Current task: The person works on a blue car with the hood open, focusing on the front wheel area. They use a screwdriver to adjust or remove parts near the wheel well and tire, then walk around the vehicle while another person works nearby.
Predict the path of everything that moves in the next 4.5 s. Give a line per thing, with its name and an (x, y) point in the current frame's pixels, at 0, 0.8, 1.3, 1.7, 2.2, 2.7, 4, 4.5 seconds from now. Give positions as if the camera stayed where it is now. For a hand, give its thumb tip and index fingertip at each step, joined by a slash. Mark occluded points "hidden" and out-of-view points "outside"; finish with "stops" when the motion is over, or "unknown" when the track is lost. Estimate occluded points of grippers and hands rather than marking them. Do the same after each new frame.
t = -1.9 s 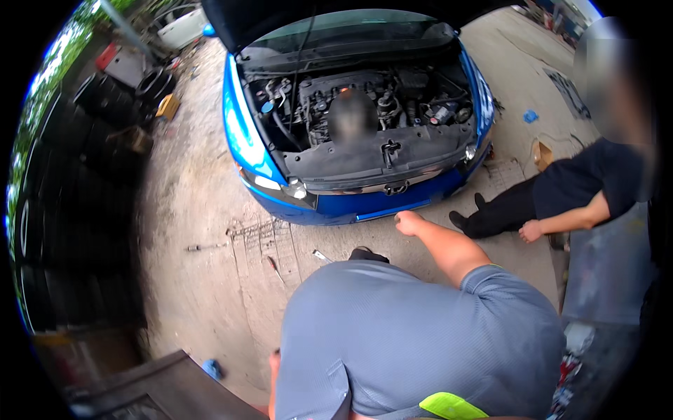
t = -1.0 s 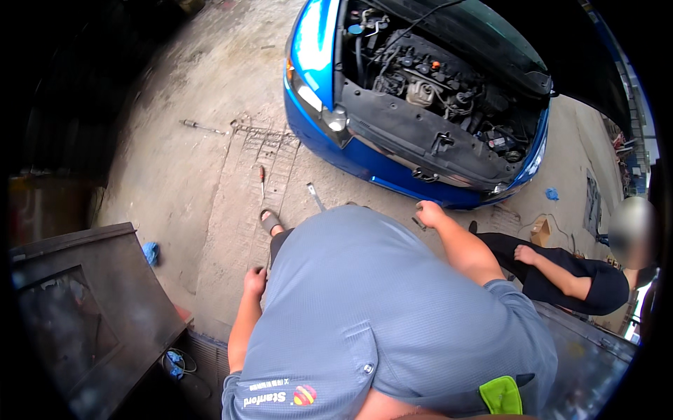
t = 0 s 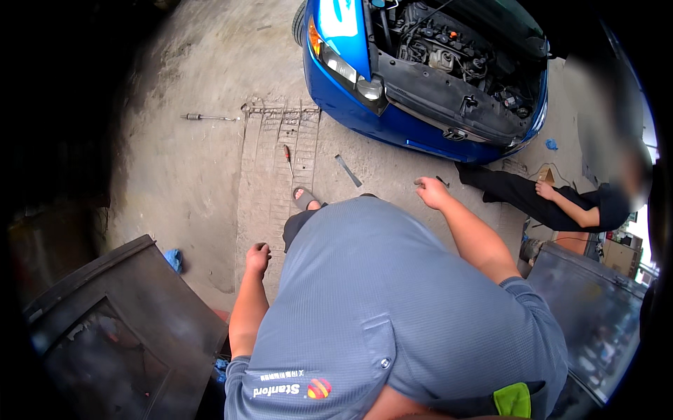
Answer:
left hand: (267, 245)/(267, 245) (300, 229)/(297, 229) (257, 222)/(256, 221) (225, 247)/(226, 248) (236, 204)/(236, 204) (211, 190)/(212, 192) (179, 43)/(180, 46) outside
right hand: (418, 190)/(415, 183) (456, 245)/(456, 239) (423, 250)/(422, 243) (388, 234)/(388, 224) (410, 194)/(409, 188) (378, 141)/(378, 135) outside (260, 45)/(263, 48)

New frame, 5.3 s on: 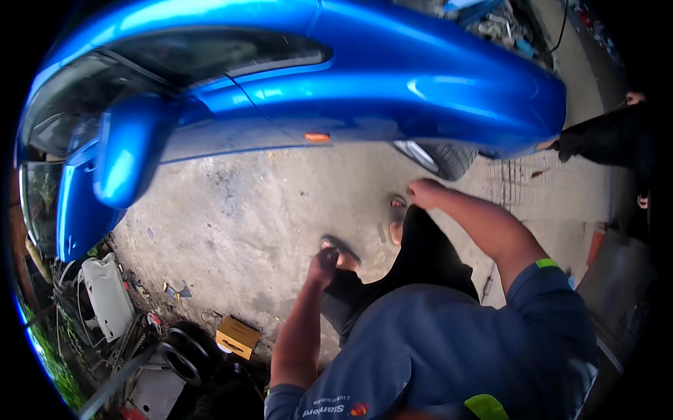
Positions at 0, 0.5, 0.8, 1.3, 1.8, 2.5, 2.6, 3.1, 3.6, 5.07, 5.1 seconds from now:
left hand: (335, 254)/(334, 251) (333, 163)/(332, 159) (337, 148)/(330, 139) (342, 146)/(333, 138) (345, 137)/(341, 132) (342, 133)/(343, 131) (343, 133)/(342, 129) (344, 133)/(343, 130) (341, 136)/(343, 133) (345, 142)/(343, 143) (344, 142)/(343, 143)
right hand: (411, 197)/(413, 196) (345, 142)/(347, 142) (334, 133)/(333, 131) (338, 137)/(337, 132) (344, 131)/(342, 128) (348, 136)/(345, 130) (347, 136)/(345, 130) (348, 135)/(345, 131) (346, 136)/(343, 131) (343, 138)/(343, 140) (343, 137)/(343, 140)

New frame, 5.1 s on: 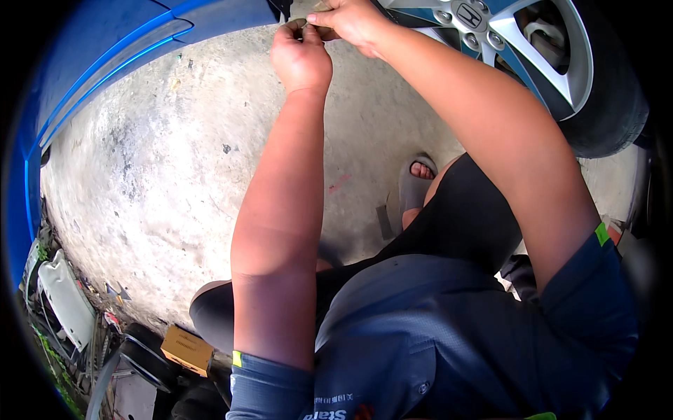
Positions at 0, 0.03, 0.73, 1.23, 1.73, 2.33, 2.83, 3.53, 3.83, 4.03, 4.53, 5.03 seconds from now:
left hand: (311, 23)/(305, 29) (309, 24)/(305, 30) (283, 12)/(270, 36) (279, 14)/(264, 40) (274, 20)/(261, 39) (280, 35)/(272, 50) (286, 34)/(279, 46) (278, 31)/(274, 43) (277, 33)/(271, 44) (278, 33)/(272, 44) (283, 31)/(270, 46) (288, 21)/(269, 42)
right hand: (306, 19)/(306, 26) (305, 18)/(307, 25) (294, 10)/(300, 13) (276, 5)/(282, 7) (273, 12)/(276, 11) (279, 21)/(285, 25) (285, 20)/(291, 24) (280, 24)/(272, 25) (278, 27)/(275, 28) (281, 24)/(279, 25) (282, 18)/(280, 18) (288, 16)/(291, 11)

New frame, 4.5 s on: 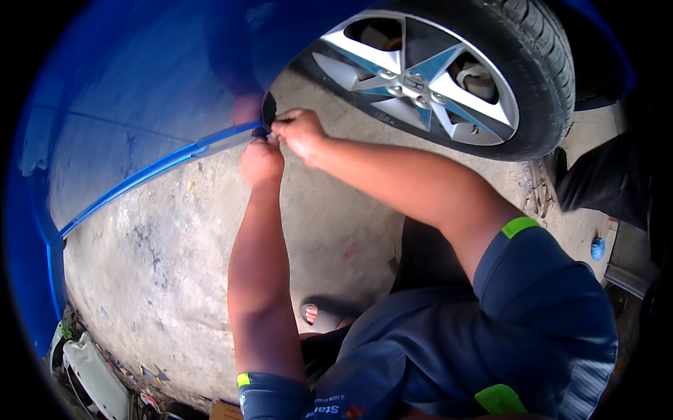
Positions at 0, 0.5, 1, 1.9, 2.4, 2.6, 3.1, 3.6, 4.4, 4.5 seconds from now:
left hand: (276, 135)/(267, 148) (278, 126)/(266, 145) (274, 130)/(274, 142) (295, 146)/(272, 126) (297, 154)/(275, 128) (290, 157)/(268, 133) (295, 152)/(274, 126) (291, 163)/(277, 142) (303, 197)/(290, 181) (301, 203)/(288, 188)
right hand: (273, 127)/(272, 127) (277, 125)/(278, 118) (273, 125)/(274, 125) (273, 114)/(277, 115) (272, 115)/(275, 118) (268, 122)/(270, 123) (274, 118)/(269, 127) (274, 127)/(275, 125) (271, 121)/(269, 121) (270, 119)/(268, 123)

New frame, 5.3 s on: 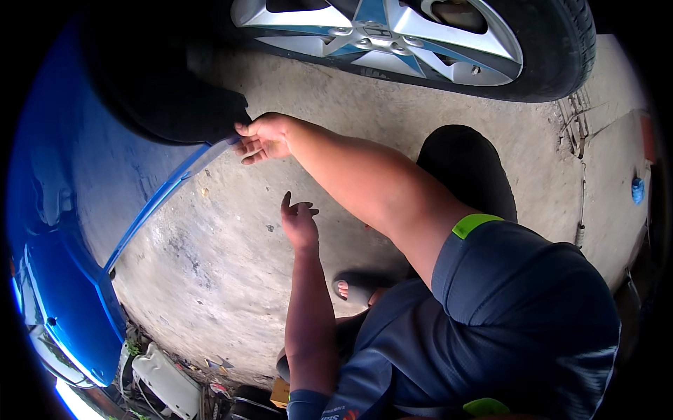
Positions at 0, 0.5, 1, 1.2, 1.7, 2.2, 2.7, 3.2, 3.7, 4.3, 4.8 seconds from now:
left hand: (303, 207)/(290, 193) (318, 173)/(305, 167) (324, 177)/(307, 173) (321, 186)/(305, 184) (327, 192)/(313, 188) (324, 192)/(309, 189) (312, 218)/(300, 208) (316, 221)/(305, 211) (352, 229)/(344, 220) (345, 206)/(346, 196) (394, 230)/(397, 214)
right hand: (233, 130)/(235, 136) (229, 130)/(231, 140) (230, 132)/(236, 145) (229, 130)/(231, 143) (224, 129)/(228, 142) (226, 130)/(245, 103) (238, 99)/(235, 100) (255, 98)/(251, 99) (308, 168)/(309, 167) (388, 171)/(387, 167) (562, 163)/(558, 156)

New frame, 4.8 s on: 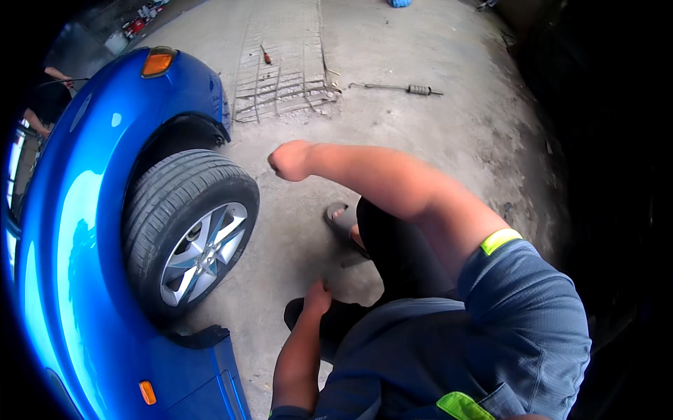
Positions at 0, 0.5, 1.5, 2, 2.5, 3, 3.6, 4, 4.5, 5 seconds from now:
red and black handled screwdriver: (266, 56) (266, 56) (266, 56) (266, 56) (266, 56) (269, 49) (263, 63) (270, 173) (247, 245) (216, 287)
left hand: (329, 286)/(324, 279) (303, 279)/(298, 274) (295, 203)/(291, 188) (185, 178)/(174, 171) (192, 184)/(174, 174) (192, 175)/(174, 166) (190, 193)/(173, 182) (190, 183)/(179, 170) (259, 282)/(265, 279) (216, 304)/(218, 297)
right hand: (281, 173)/(282, 170) (398, 196)/(401, 197) (436, 203)/(438, 202) (387, 150)/(387, 148) (308, 112)/(310, 112) (276, 66)/(273, 59) (276, 66)/(279, 66) (278, 168)/(278, 167) (252, 232)/(255, 231) (220, 270)/(221, 268)

